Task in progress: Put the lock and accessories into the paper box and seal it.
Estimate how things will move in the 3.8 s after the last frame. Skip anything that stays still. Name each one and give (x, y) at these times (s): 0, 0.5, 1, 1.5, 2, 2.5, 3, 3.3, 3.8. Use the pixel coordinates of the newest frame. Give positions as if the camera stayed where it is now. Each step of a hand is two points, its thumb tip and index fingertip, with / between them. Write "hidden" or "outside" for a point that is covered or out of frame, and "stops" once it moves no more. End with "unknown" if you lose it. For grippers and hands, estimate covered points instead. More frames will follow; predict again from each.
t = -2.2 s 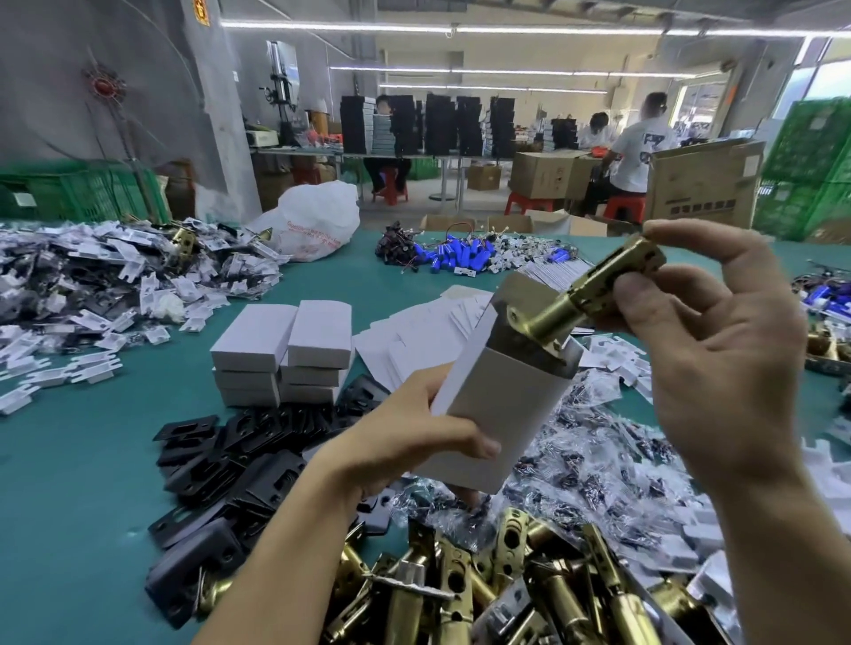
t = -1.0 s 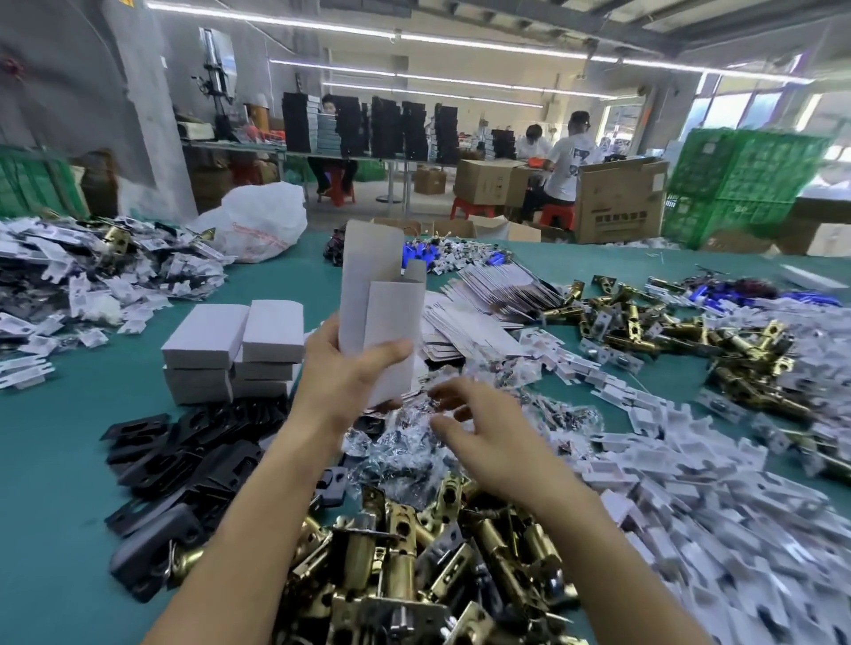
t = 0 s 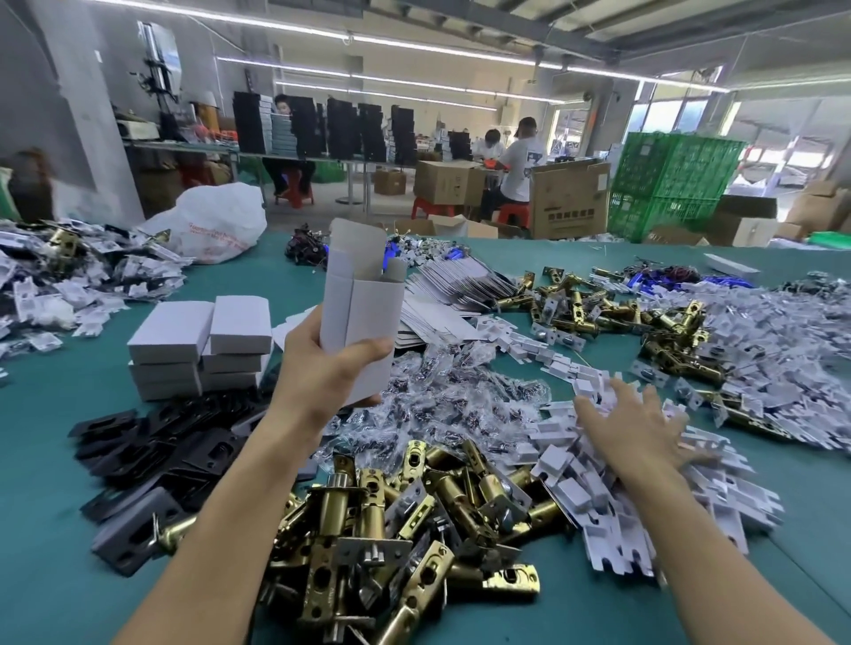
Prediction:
white paper box: (362, 323) (348, 323) (354, 324) (345, 326) (341, 326) (341, 328) (333, 335) (339, 346) (364, 363)
pile of white plastic pieces: (645, 479) (630, 466) (599, 434) (580, 429) (531, 406) (502, 408) (459, 362) stops
small white plastic piece: hidden hidden hidden hidden hidden hidden hidden (475, 366) (413, 307)
left hand: (395, 343)/(376, 314) (380, 342)/(360, 312) (382, 343)/(370, 314) (374, 342)/(363, 315) (370, 341)/(357, 315) (370, 344)/(359, 318) (365, 351)/(353, 327) (369, 364)/(365, 343) (375, 397)/(375, 369)
right hand: (575, 395)/(612, 381) (547, 377)/(593, 365) (507, 361)/(519, 343) (553, 346)/(579, 344) (499, 360)/(508, 353) (470, 341)/(473, 347) (465, 361)/(471, 355) (467, 362)/(470, 364) (429, 274)/(417, 297)

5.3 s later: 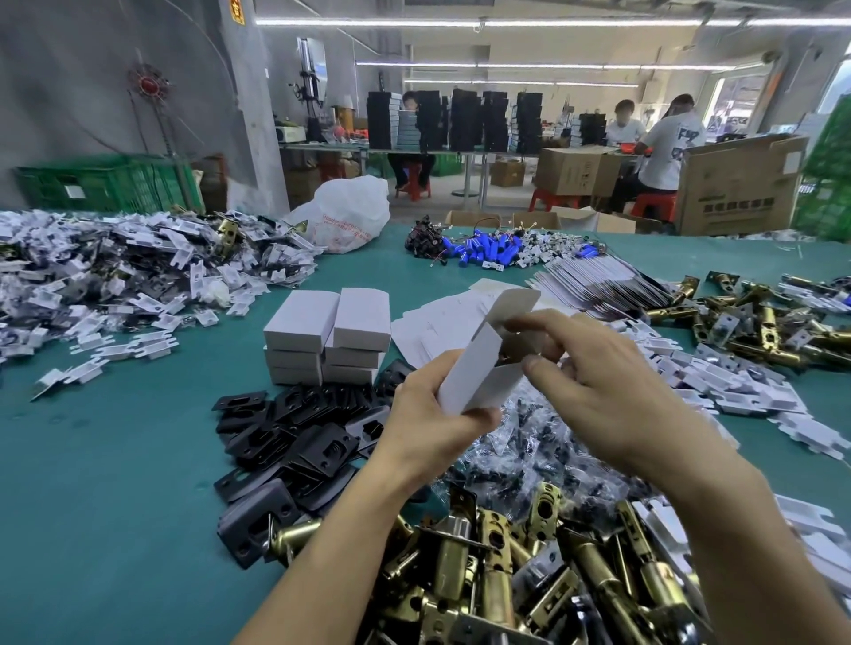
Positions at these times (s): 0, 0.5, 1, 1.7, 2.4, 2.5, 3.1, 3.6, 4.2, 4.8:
white paper box: (484, 368) (378, 306) (360, 300) (440, 353) (496, 398) (499, 395) (488, 370) (497, 377) (453, 348) (464, 353)
black strike plate: hidden hidden hidden (517, 357) (537, 340) (527, 349) (507, 349) (511, 360) hidden hidden
left hand: (500, 410)/(496, 361) (409, 332)/(385, 311) (394, 325)/(377, 300) (460, 376)/(446, 351) (505, 458)/(511, 400) (507, 460)/(512, 399) (504, 424)/(506, 378) (506, 427)/(512, 381) (482, 381)/(465, 345) (488, 381)/(482, 359)
right hand: (521, 358)/(492, 327) (429, 401)/(423, 391) (376, 443)/(355, 413) (521, 384)/(526, 353) (555, 333)/(554, 311) (546, 333)/(547, 290) (526, 329)/(524, 313) (540, 341)/(515, 333) (582, 366)/(570, 350) (560, 364)/(563, 367)

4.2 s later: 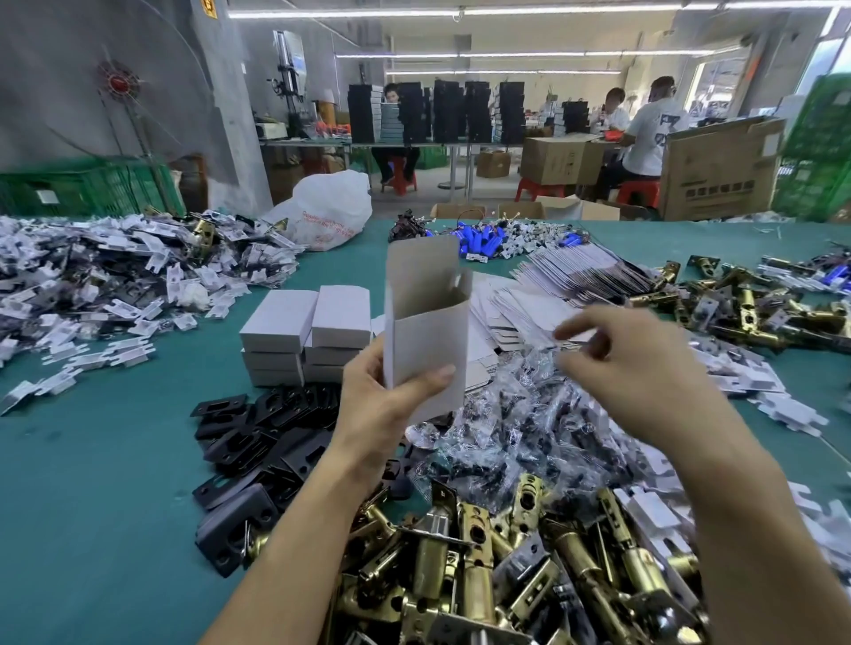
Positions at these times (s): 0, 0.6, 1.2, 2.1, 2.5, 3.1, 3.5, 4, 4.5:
white paper box: (428, 343) (438, 348) (477, 406) (461, 388) (456, 376) (474, 414) (460, 440) stops
small clear bag of screws: hidden (549, 372) (482, 334) hidden hidden hidden hidden hidden hidden
left hand: (458, 376)/(440, 340) (463, 376)/(457, 353) (494, 439)/(503, 411) (481, 403)/(484, 371) (470, 380)/(474, 344) (462, 363)/(462, 348) (464, 391)/(457, 390) (471, 391)/(427, 390) (449, 365)/(441, 353)
right hand: (559, 356)/(546, 340) (538, 355)/(540, 358) (480, 315)/(490, 307) (470, 362)/(468, 327) (488, 356)/(480, 308) (506, 381)/(504, 363) (487, 386)/(493, 339) (481, 386)/(482, 374) (473, 379)/(480, 373)

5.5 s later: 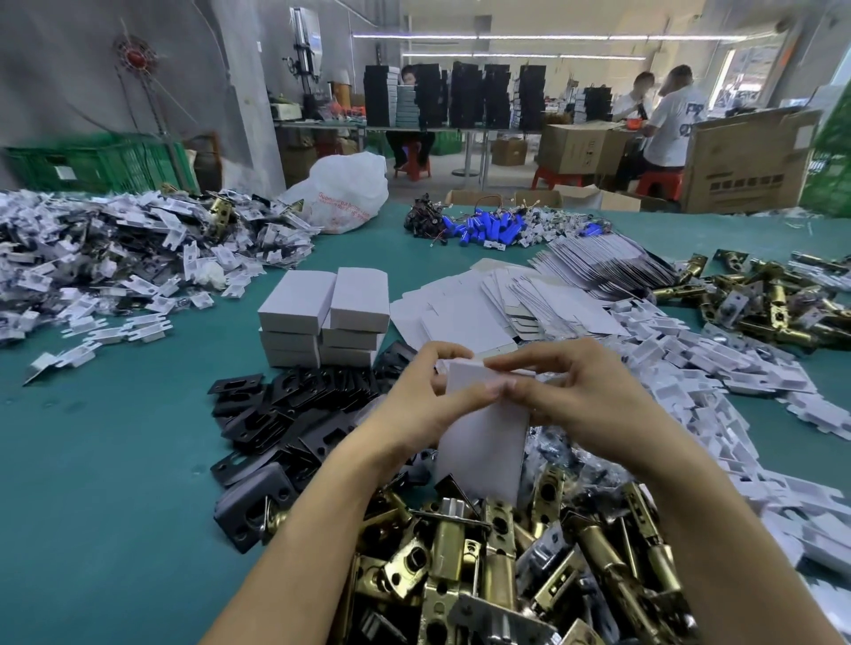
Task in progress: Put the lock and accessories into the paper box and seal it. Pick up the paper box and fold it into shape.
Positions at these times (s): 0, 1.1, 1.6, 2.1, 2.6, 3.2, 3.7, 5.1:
white paper box: (484, 428) (293, 288) (302, 278) stops
white folding paper box: hidden (462, 325) (462, 325) (462, 325) (471, 318) (444, 341) (459, 342) (460, 337)
left hand: (504, 388)/(478, 361) (277, 266)/(265, 303) (292, 303)/(281, 302) (440, 300)/(428, 296) (448, 319)/(434, 322) (395, 271)/(483, 294) (421, 257)/(514, 292) (489, 287)/(425, 277)
right hand: (498, 378)/(484, 363) (507, 377)/(499, 352) (478, 340)/(483, 321) (469, 351)/(489, 322) (505, 315)/(496, 292) (462, 399)/(470, 353) (462, 436)/(456, 313) (537, 382)/(473, 319)

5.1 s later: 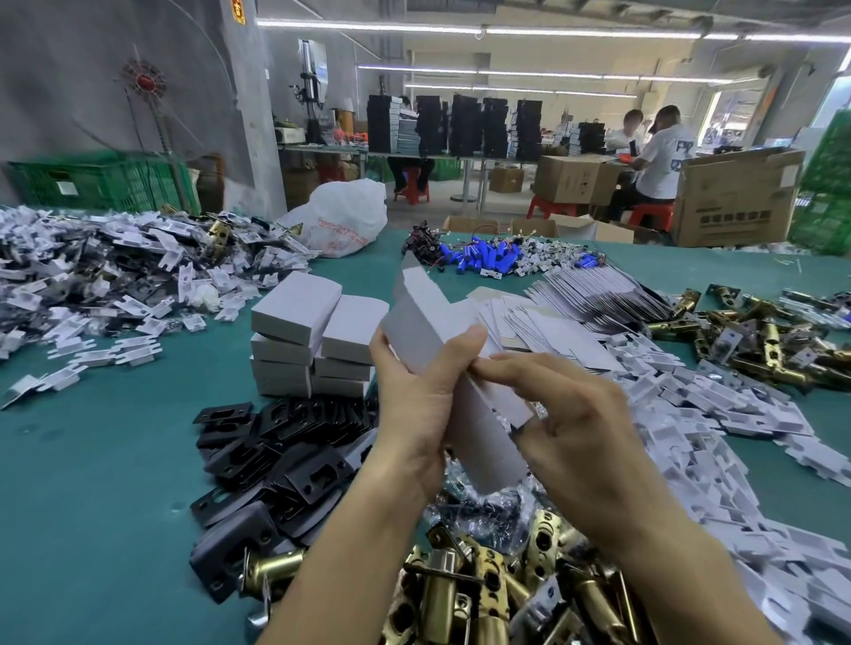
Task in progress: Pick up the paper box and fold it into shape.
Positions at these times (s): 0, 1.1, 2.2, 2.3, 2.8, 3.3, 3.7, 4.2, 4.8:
white folding paper box: (455, 379) (523, 415) (528, 401) (528, 401) (534, 404) (536, 409) (532, 408) (509, 395) (507, 395)
left hand: (485, 329)/(421, 312) (552, 450)/(520, 381) (555, 442)/(515, 313) (556, 442)/(515, 313) (554, 444)/(527, 310) (575, 437)/(522, 317) (565, 434)/(512, 320) (560, 408)/(489, 299) (553, 401)/(498, 329)
right hand: (533, 425)/(468, 359) (549, 387)/(532, 358) (537, 368)/(545, 362) (537, 370)/(545, 365) (568, 396)/(561, 378) (537, 370)/(543, 359) (543, 374)/(542, 366) (555, 383)/(520, 344) (545, 388)/(533, 342)

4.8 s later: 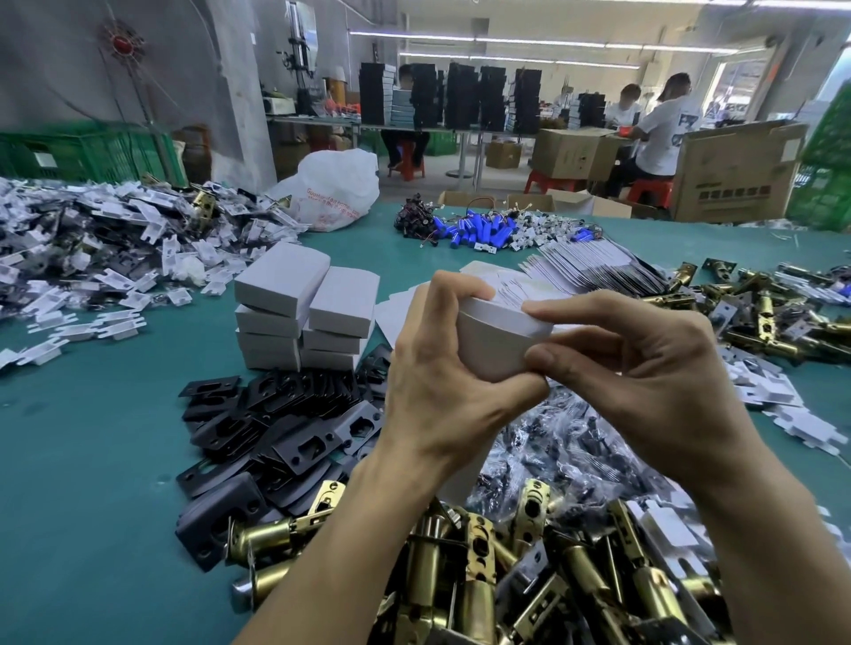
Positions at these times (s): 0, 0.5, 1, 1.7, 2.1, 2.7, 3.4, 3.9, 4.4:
white folding paper box: (495, 359) (500, 359) (487, 351) (497, 357) (489, 351) (502, 387) (483, 379) (488, 356) (487, 363)
left hand: (543, 367)/(488, 294) (556, 368)/(500, 273) (534, 361)/(495, 279) (533, 379)/(506, 284) (543, 364)/(470, 249) (541, 422)/(531, 355) (515, 381)/(517, 367) (513, 348)/(505, 299) (507, 358)/(502, 286)
right hand: (535, 353)/(524, 306) (561, 326)/(551, 301) (523, 343)/(519, 294) (543, 322)/(537, 300) (532, 330)/(532, 322) (513, 366)/(501, 353) (491, 370)/(470, 342) (503, 347)/(505, 293) (487, 335)/(498, 312)

